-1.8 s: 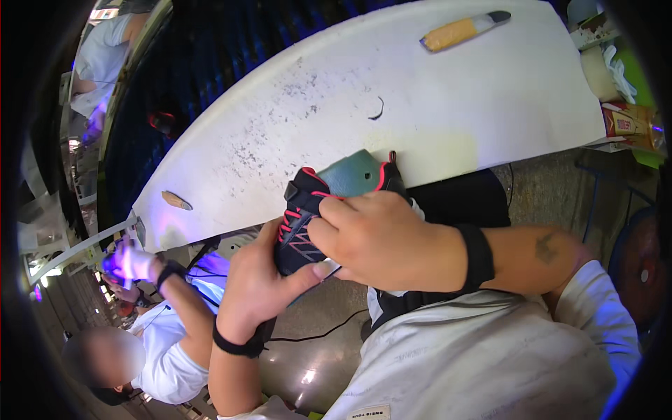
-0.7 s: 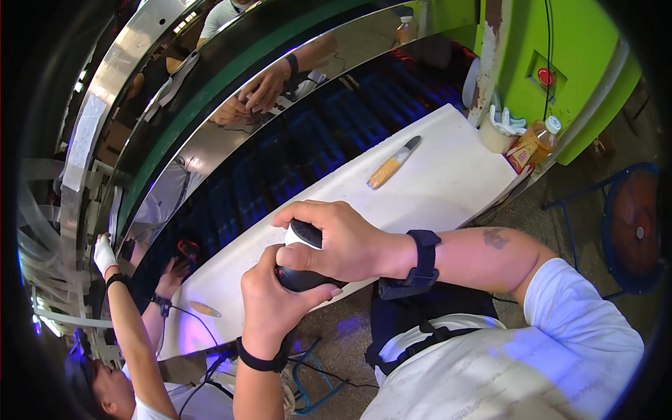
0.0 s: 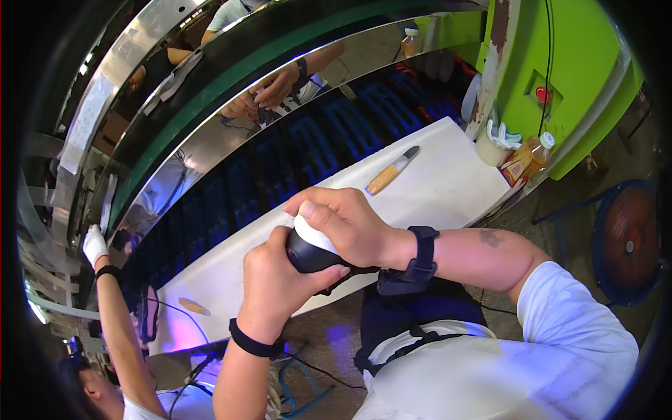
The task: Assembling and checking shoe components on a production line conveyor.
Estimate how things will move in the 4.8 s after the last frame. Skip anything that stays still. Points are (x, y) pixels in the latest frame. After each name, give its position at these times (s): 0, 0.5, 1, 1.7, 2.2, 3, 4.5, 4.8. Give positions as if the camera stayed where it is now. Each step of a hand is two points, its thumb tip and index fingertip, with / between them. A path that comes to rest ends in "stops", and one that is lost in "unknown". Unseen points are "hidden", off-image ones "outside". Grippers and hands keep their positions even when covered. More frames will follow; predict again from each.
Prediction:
black and red sneaker with white sole: (315, 247) (352, 223) (382, 286) (321, 285) (316, 275) outside hidden hidden
left hand: (339, 270)/(295, 240) (361, 255)/(325, 230) (414, 307)/(359, 287) (311, 321)/(285, 303) (273, 291)/(266, 278) (312, 279)/(305, 283) (295, 280)/(291, 286) (296, 282)/(292, 287)
right hand: (303, 206)/(290, 213) (352, 189)/(323, 178) (416, 310)/(371, 269) (353, 301)/(327, 250) (367, 293)/(342, 244) outside (405, 214)/(412, 212) (407, 215)/(414, 213)

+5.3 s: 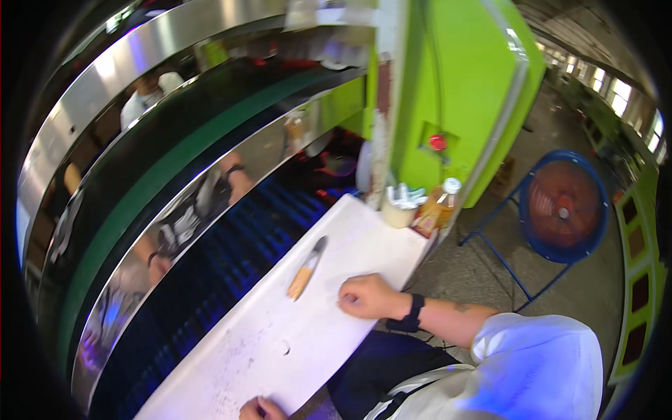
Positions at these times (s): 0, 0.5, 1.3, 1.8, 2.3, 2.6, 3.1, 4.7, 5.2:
left hand: (259, 397)/(255, 399) (268, 390)/(248, 387) (267, 385)/(251, 384) (268, 386)/(254, 386) stops
right hand: (340, 304)/(346, 301) (350, 294)/(352, 292) (356, 279)/(359, 280) stops

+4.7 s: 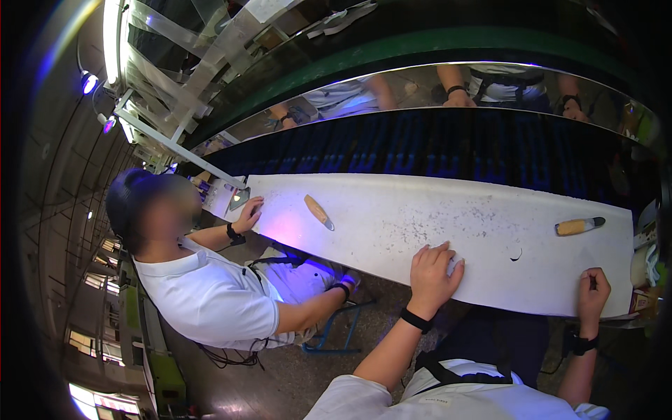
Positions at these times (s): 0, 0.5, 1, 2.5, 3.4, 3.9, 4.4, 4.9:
right hand: (586, 274)/(586, 278) (587, 273)/(586, 278) (587, 273)/(587, 277) (458, 342)/(462, 329) (467, 325)/(470, 307) (576, 194)/(569, 195) (532, 209)/(537, 203) (579, 205)/(588, 184)

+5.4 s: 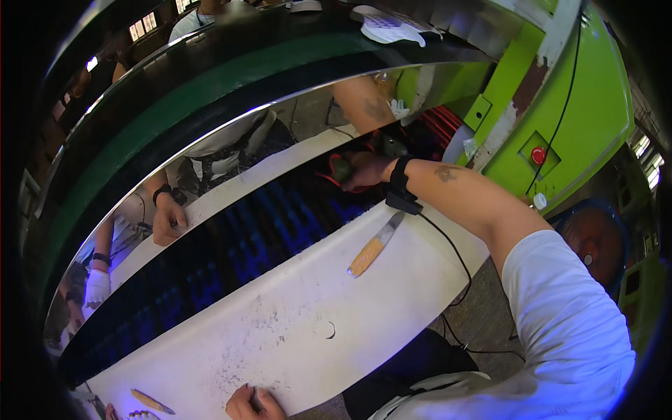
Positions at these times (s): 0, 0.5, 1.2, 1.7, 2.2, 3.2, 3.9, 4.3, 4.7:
black and red shoe upper on green last: (344, 171) (236, 239) (217, 268) stops
black and red laced shoe upper on green last: (393, 145) (393, 145) (346, 160) (252, 366) (274, 349) (276, 354) (297, 383) (290, 376) outside
white shoe sole: (391, 28) (391, 28) (391, 28) (360, 25) (325, 43) (93, 170) stops
white shoe sole with black tread: (418, 22) (418, 22) (418, 22) (418, 22) (418, 22) (382, 15) (423, 61) (363, 334) (463, 339)
left hand: (257, 390)/(250, 389) (258, 393)/(252, 392) (260, 389)/(254, 389) (299, 384)/(245, 372) (321, 378)/(278, 362) (290, 345)/(232, 331) (307, 381)/(259, 373) (344, 396)/(329, 388) outside/(243, 397)
right hand: (345, 192)/(341, 161) (237, 250)/(231, 231) (330, 172)/(341, 160) (345, 49)/(343, 20) (310, 51)/(325, 33) (381, 47)/(382, 38) (469, 130)/(463, 119) (409, 367)/(406, 365) (462, 321)/(452, 309)

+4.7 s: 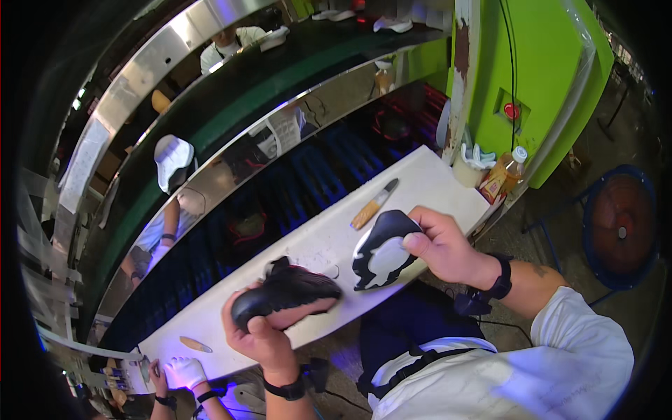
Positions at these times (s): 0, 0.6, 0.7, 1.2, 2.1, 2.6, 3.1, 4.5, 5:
black and red laced shoe upper on green last: (286, 298) (337, 296) (336, 297) (353, 324) (359, 324) (362, 303) (382, 279) (326, 309) (338, 339)
white shoe sole with black tread: (384, 250) (367, 322) (360, 326) (378, 352) (384, 359) (394, 336) (411, 308) (333, 345) (364, 358)
left hand: (266, 323)/(248, 289) (330, 345)/(284, 318) (344, 370)/(305, 341) (381, 381)/(338, 371) (393, 382)/(355, 375) (410, 350)/(375, 358) (408, 323)/(386, 321) (336, 385)/(289, 356) (360, 414)/(306, 381)
right hand: (402, 245)/(398, 238) (376, 321)/(387, 313) (375, 330)/(385, 316) (389, 379)/(397, 340) (402, 370)/(410, 340) (398, 332)/(375, 310) (419, 241)/(403, 272) (362, 390)/(314, 345) (373, 383)/(377, 355)

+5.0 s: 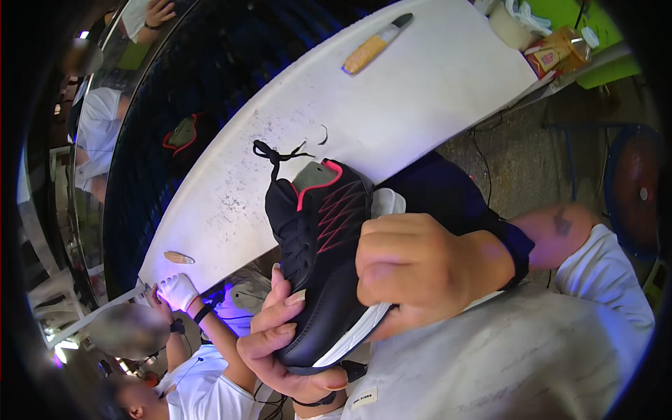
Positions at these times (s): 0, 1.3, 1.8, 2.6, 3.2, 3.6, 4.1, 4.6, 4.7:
black and red laced shoe upper on green last: (320, 257) (291, 231) (306, 215) (271, 215) (271, 121) (245, 159) (233, 182) (226, 205) (229, 198)
white shoe sole with black tread: (359, 328) (320, 279) (313, 302) (273, 268) (332, 133) (287, 131) (248, 143) (209, 162) (213, 157)
left hand: (353, 393)/(277, 328) (330, 314)/(253, 284) (338, 322)/(242, 274) (260, 278)/(222, 231) (286, 212)/(238, 176) (258, 174)/(189, 138) (266, 213)/(204, 174) (268, 223)/(201, 185) (275, 215)/(203, 175)
right hand: (374, 323)/(381, 290) (345, 269)/(342, 230) (342, 272)/(344, 247) (302, 265)/(286, 232) (313, 62)/(279, 26) (210, 87)/(202, 42) (200, 104)/(198, 90) (174, 160)/(181, 129) (173, 150)/(184, 122)

